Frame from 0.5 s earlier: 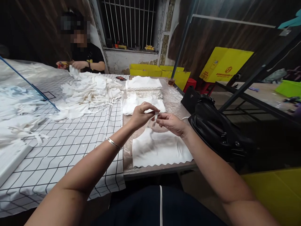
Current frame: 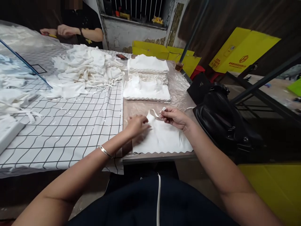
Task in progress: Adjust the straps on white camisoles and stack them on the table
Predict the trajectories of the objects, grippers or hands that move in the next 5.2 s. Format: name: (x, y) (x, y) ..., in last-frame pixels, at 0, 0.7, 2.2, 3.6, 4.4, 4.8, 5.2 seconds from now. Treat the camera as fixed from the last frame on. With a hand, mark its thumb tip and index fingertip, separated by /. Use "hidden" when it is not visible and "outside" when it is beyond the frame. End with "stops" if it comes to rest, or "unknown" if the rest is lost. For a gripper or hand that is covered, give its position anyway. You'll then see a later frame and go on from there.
white scalloped camisole: (161, 138) (160, 141) (161, 136) (155, 134) (157, 132) (158, 136) (160, 137)
left hand: (150, 124)/(148, 122) (149, 132)/(145, 133) (137, 133)/(131, 134) (174, 164)/(178, 143) (183, 124)/(187, 125) (182, 123)/(186, 125) (172, 115)/(175, 115)
right hand: (160, 113)/(162, 115) (150, 128)/(152, 129) (163, 109)/(164, 111) (178, 108)/(178, 108) (188, 145)/(188, 140) (187, 134)/(183, 139) (195, 155)/(191, 159)

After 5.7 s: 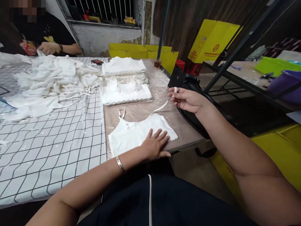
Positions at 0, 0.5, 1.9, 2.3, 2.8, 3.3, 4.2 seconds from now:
white scalloped camisole: (140, 134) (142, 140) (144, 144) (144, 144) (141, 139) (143, 141) (146, 140)
left hand: (171, 153)/(169, 137) (153, 132)/(150, 129) (153, 132)/(151, 133) (154, 132)/(151, 134) (164, 162)/(163, 144) (140, 149)/(138, 142) (113, 144)/(110, 150)
right hand: (170, 94)/(170, 93) (160, 99)/(160, 99) (150, 129)/(155, 124) (151, 129)/(156, 124) (153, 109)/(152, 108) (153, 107)/(161, 108) (171, 131)/(176, 128)

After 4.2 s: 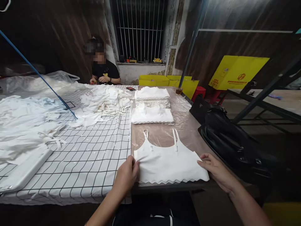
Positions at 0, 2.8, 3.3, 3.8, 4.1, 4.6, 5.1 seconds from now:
white scalloped camisole: (168, 164) (154, 115) stops
white scalloped camisole: hidden (113, 99) (108, 87) (143, 146) (160, 158) (164, 146) (175, 147)
left hand: (137, 161)/(134, 167) (119, 98)/(118, 97) (95, 63)/(97, 68) unknown

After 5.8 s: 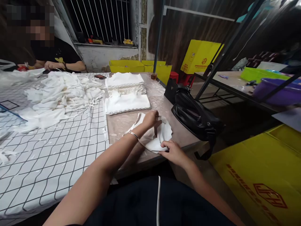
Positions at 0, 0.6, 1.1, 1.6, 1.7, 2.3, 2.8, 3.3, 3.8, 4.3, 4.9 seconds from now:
white scalloped camisole: (154, 135) (152, 111) (137, 54) (140, 135) (140, 137) (140, 142) (137, 146) (137, 146) (136, 145) (128, 143) (133, 147)
left hand: (156, 118)/(158, 117) (118, 87)/(116, 86) (87, 27)/(85, 34) (111, 150)/(114, 151) (111, 156)/(115, 155) (111, 161)/(112, 164) (126, 177)/(126, 159) (119, 132)/(119, 134) (138, 157)/(137, 142) (135, 149)/(136, 140) (124, 131)/(127, 129)
right hand: (160, 152)/(161, 150) (177, 113)/(179, 113) (173, 49)/(173, 46) (170, 134)/(166, 136) (171, 139)/(166, 141) (173, 146)/(167, 148) (164, 154)/(159, 142) (130, 127)/(135, 129) (113, 110)/(113, 111) (112, 78)/(112, 91) (123, 140)/(123, 140)

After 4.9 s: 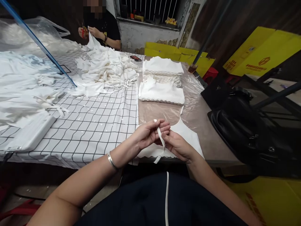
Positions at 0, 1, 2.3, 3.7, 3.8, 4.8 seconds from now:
white scalloped camisole: (169, 143) (163, 142) (164, 143) (165, 142) stops
left hand: (159, 122)/(163, 121) (151, 113)/(149, 119) (158, 132)/(155, 134) (161, 168)/(162, 146) stops
right hand: (161, 132)/(156, 131) (163, 125)/(165, 127) (158, 129)/(165, 125) (141, 108)/(143, 104) (140, 107)/(143, 103) (146, 105)/(149, 103)

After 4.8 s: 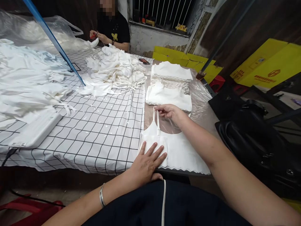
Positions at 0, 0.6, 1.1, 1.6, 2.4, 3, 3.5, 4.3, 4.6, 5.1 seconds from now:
white scalloped camisole: (173, 151) (170, 151) (169, 152) (170, 152) (177, 152) (177, 152) (175, 152) (180, 154) (179, 153) (174, 153)
left hand: (164, 179)/(167, 155) (163, 180)/(166, 156) (187, 127)/(182, 127) (195, 114)/(194, 117) unknown
right hand: (153, 110)/(157, 108) (154, 109)/(158, 107) (184, 157)/(183, 157) (182, 160)/(183, 159) (195, 120)/(199, 123) (196, 123)/(196, 121) (225, 94)/(222, 95) (212, 157)/(205, 151) (208, 156)/(201, 157) (201, 141)/(199, 141)

